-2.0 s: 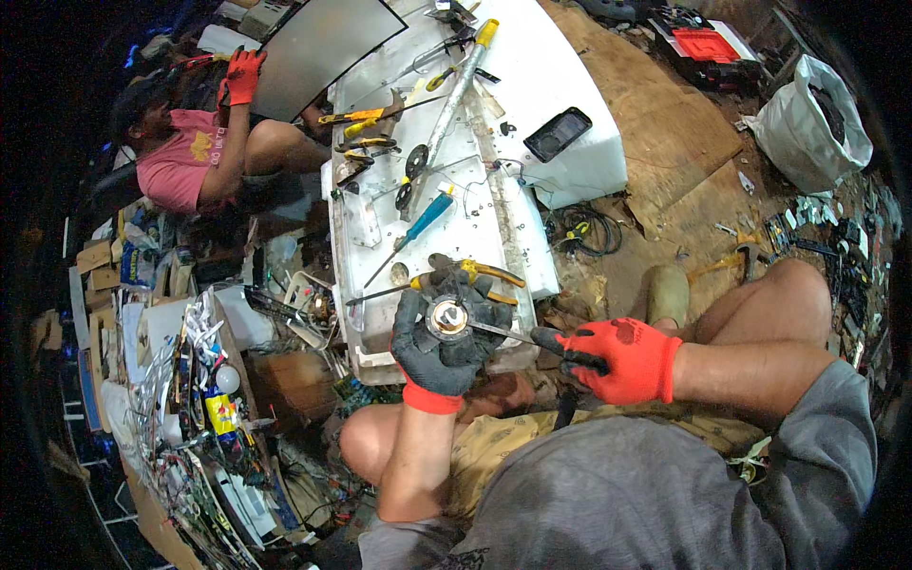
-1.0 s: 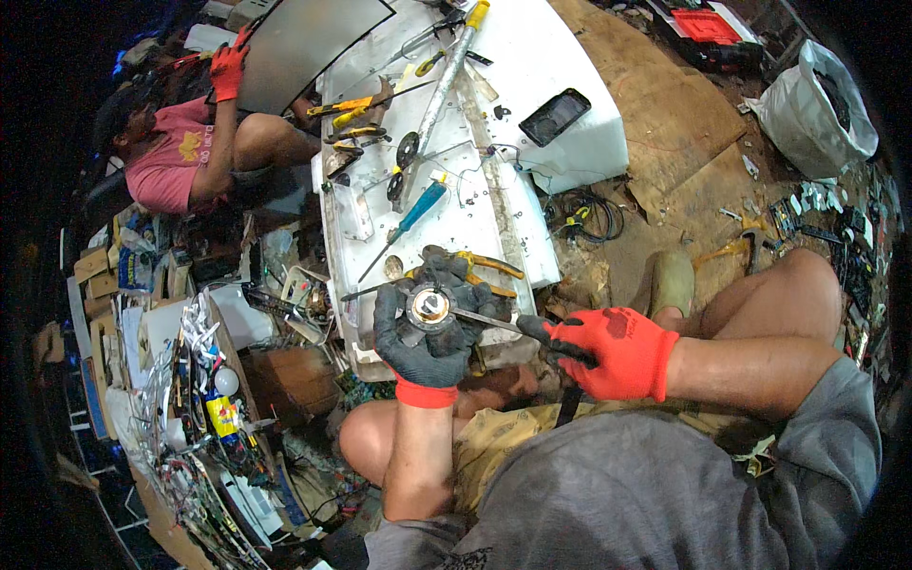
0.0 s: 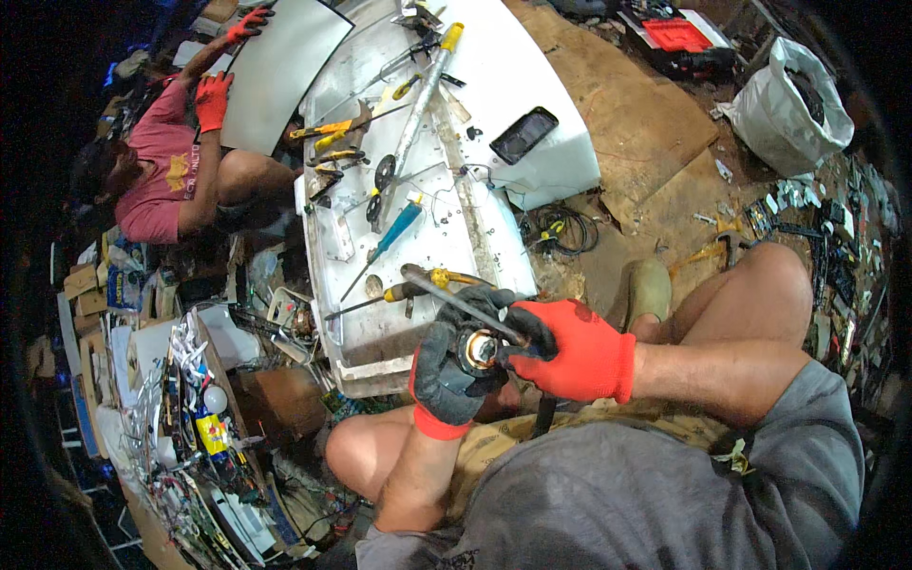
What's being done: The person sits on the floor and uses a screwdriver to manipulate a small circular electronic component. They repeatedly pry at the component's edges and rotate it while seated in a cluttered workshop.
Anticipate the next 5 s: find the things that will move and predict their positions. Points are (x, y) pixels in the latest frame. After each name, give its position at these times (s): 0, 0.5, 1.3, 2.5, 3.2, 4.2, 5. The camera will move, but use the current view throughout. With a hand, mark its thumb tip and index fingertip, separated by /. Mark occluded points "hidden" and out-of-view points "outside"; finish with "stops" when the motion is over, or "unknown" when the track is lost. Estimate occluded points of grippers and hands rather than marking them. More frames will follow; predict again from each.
small black fan with copper motor: (480, 351) (459, 337) (457, 293) (660, 225) (655, 215) stops
large screwdriver with dark blue handle: (492, 322) (505, 301) (583, 303) (712, 261) (695, 224) (690, 214) (689, 198)
claw hammer: (731, 248) (731, 248) (731, 248) (731, 248) (731, 248) (728, 261) (772, 187)
left hand: (431, 328)/(482, 288) (421, 329)/(453, 283) (436, 277)/(437, 259) (651, 238)/(647, 213) (653, 264)/(651, 242) (703, 228)/(698, 211) (702, 211)/(694, 196)
right hand: (515, 364)/(505, 340) (524, 342)/(497, 304) (636, 344)/(595, 280) (719, 282)/(720, 267) (705, 249)/(703, 238) (715, 288)/(734, 276) (769, 256)/(779, 222)

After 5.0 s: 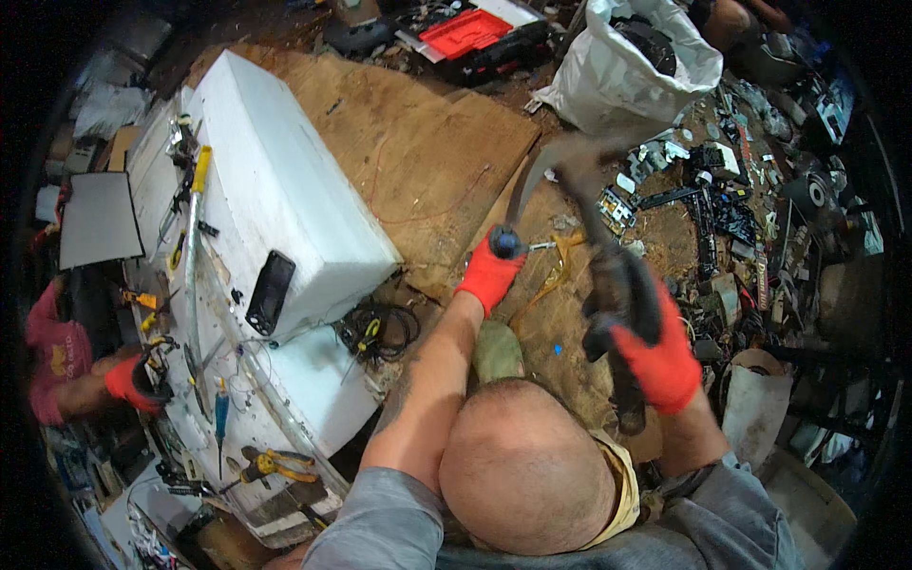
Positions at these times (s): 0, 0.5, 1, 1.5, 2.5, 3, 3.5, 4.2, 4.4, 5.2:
large screwdriver with dark blue handle: (504, 241) (526, 249) (520, 246) (522, 239) (524, 238) (522, 244) (530, 243) (535, 287) (541, 290) (539, 302)
claw hammer: (593, 228) (627, 217) (659, 199) (659, 196) (607, 230) (605, 228) (608, 245) (598, 278) (584, 279) (584, 279)
left hand: (525, 251)/(511, 234) (532, 260)/(516, 236) (539, 256)/(530, 242) (538, 254)/(528, 241) (529, 240)/(515, 226) (533, 247)/(521, 229) (535, 259)/(514, 230) (522, 296)/(518, 264) (522, 299)/(516, 270) (484, 295)/(488, 252)
right hand: (604, 329)/(618, 260) (615, 297)/(616, 261) (671, 262)/(663, 251) (676, 267)/(667, 253) (613, 274)/(618, 265) (621, 271)/(625, 267) (624, 284)/(617, 281) (597, 298)/(612, 294) (562, 280)/(575, 241) (555, 309)/(548, 302)

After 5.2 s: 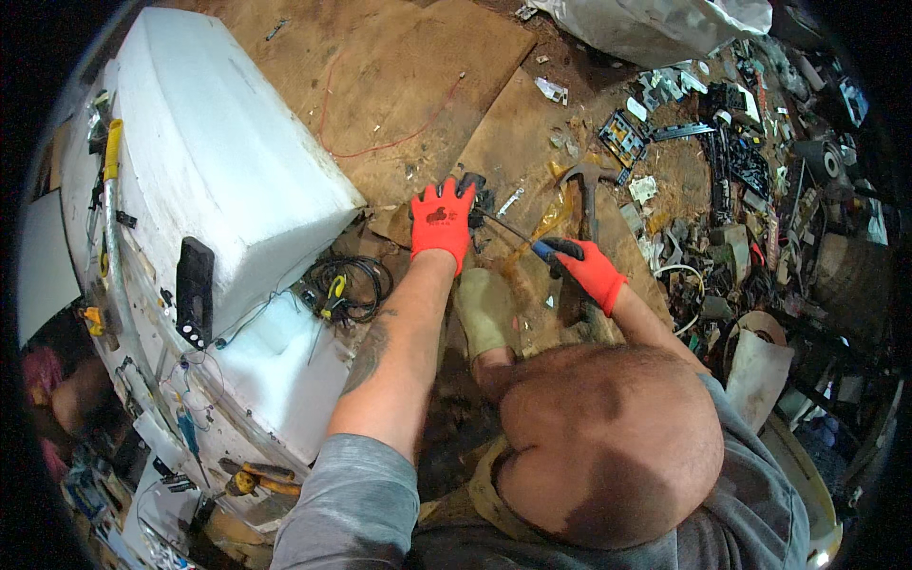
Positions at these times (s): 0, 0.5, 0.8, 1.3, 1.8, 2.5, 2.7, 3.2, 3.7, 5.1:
small black fan with copper motor: (475, 204) (456, 230) (351, 420) hidden outside outside outside outside outside outside
large screwdriver with dark blue handle: (533, 244) (568, 249) (709, 180) outside (268, 562) outside outside outside outside (304, 553)
left hand: (465, 236)/(468, 184) (455, 250)/(439, 202) (403, 336)/(348, 291) outside outside/(258, 547) outside outside/(205, 568) outside/(211, 569) outside/(216, 559) outside/(261, 530)
right hand: (552, 254)/(543, 243) (575, 256)/(565, 247) (704, 202)/(693, 172) outside outside/(272, 559) outside outside outside outside outside/(312, 547)

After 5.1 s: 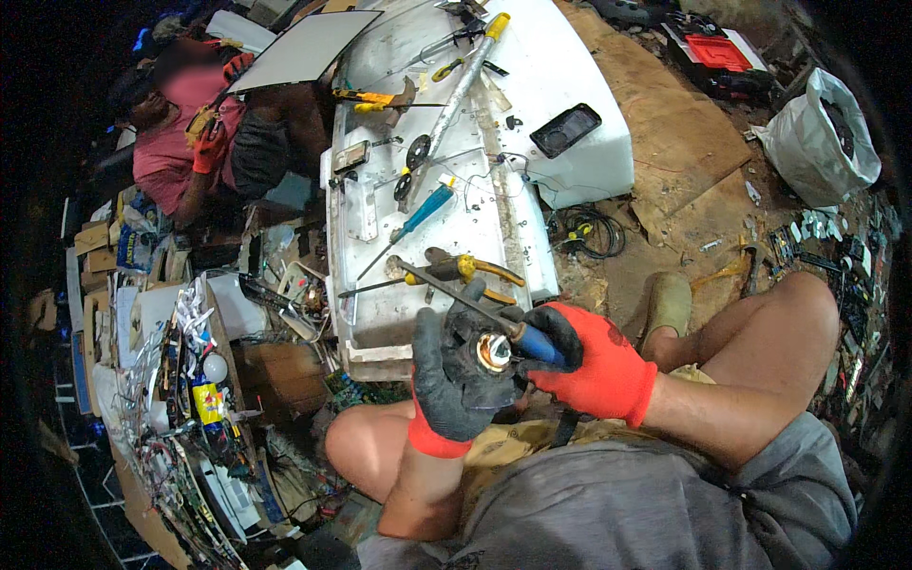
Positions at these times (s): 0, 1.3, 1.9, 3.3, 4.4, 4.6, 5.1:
small black fan with copper motor: (490, 352) (530, 318) (613, 296) (664, 234) (674, 235) stops
large screwdriver with dark blue handle: (510, 328) (562, 287) (618, 226) (684, 227) (716, 251) stops
left hand: (414, 318)/(485, 283) (519, 335)/(507, 301) (610, 297)/(611, 278) (664, 229)/(661, 214) (668, 237)/(662, 223) stops
right hand: (532, 376)/(531, 324) (571, 328)/(562, 313) (627, 276)/(621, 234) (678, 237)/(684, 233) (723, 270)/(717, 258) stops

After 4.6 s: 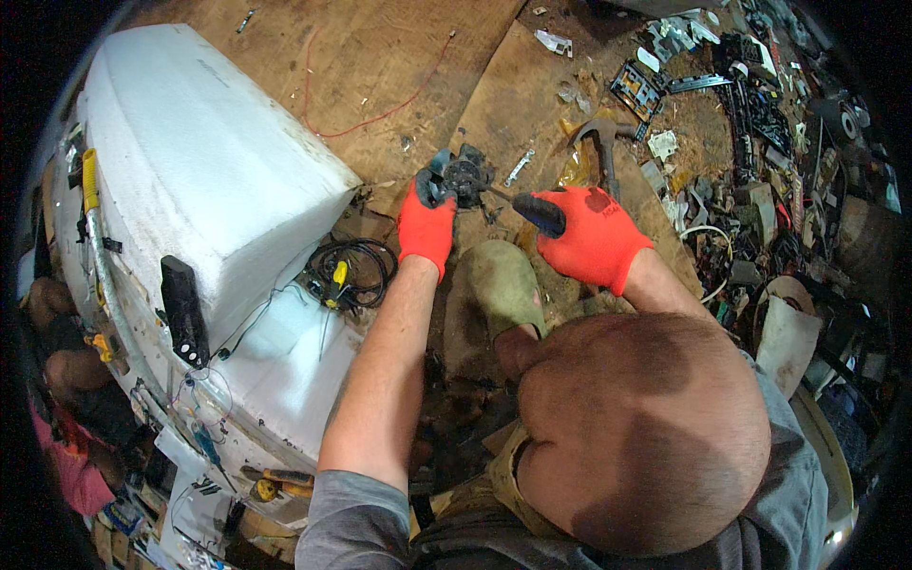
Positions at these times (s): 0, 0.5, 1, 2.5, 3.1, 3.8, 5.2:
large screwdriver with dark blue handle: (523, 207) (520, 204) (521, 201) (499, 186) (454, 191) (400, 199) (393, 207)
left hand: (453, 196)/(438, 178) (451, 195)/(437, 174) (453, 193)/(439, 171) (501, 214)/(462, 160) (526, 212)/(492, 162) (436, 191)/(421, 174) (429, 198)/(412, 179)
right hand: (547, 237)/(531, 209) (543, 235)/(530, 209) (542, 229)/(535, 210) (513, 200)/(518, 189) (415, 160)/(451, 103) (582, 211)/(617, 183) (585, 194)/(613, 168)

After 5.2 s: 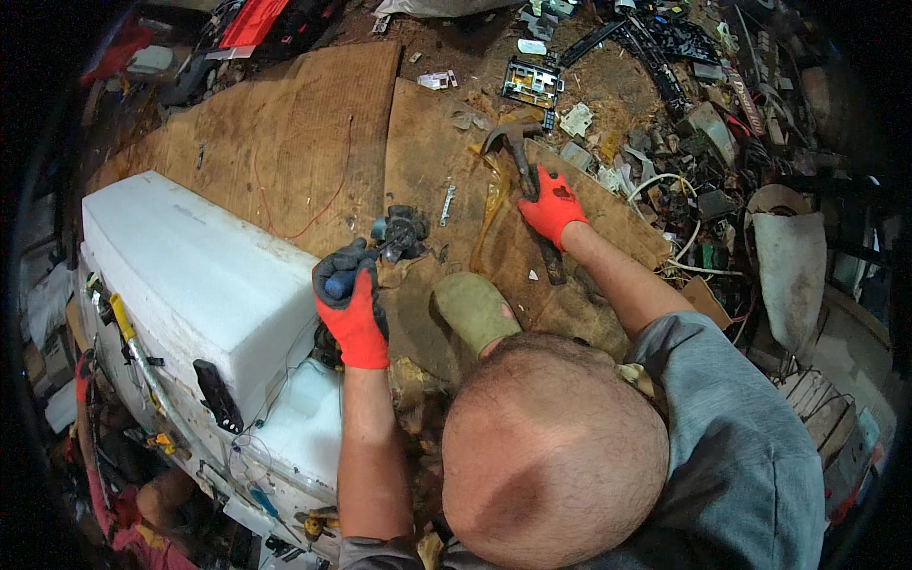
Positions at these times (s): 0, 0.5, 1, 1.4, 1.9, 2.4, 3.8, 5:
small black fan with copper motor: (402, 232) (402, 232) (402, 232) (402, 232) (402, 232) (402, 232) (402, 232) (366, 216)
large screwdriver with dark blue handle: (339, 284) (382, 266) (416, 233) (400, 218) (405, 212) (411, 205) (342, 232) (331, 446)
claw hammer: (527, 177) (554, 164) (472, 217) (464, 246) (433, 239) (443, 175) (453, 168) (517, 191)
left hand: (364, 266)/(345, 258) (408, 256)/(389, 241) (434, 234)/(409, 214) (414, 219)/(406, 206) (408, 198)/(389, 170) (436, 209)/(403, 183) (371, 227)/(358, 218) (347, 430)/(329, 424)
right hand: (521, 201)/(541, 165) (549, 182)/(563, 159) (518, 291)/(512, 237) (486, 291)/(488, 242) (473, 264)/(473, 209) (493, 240)/(501, 188) (467, 229)/(480, 203) (383, 241)/(376, 185)

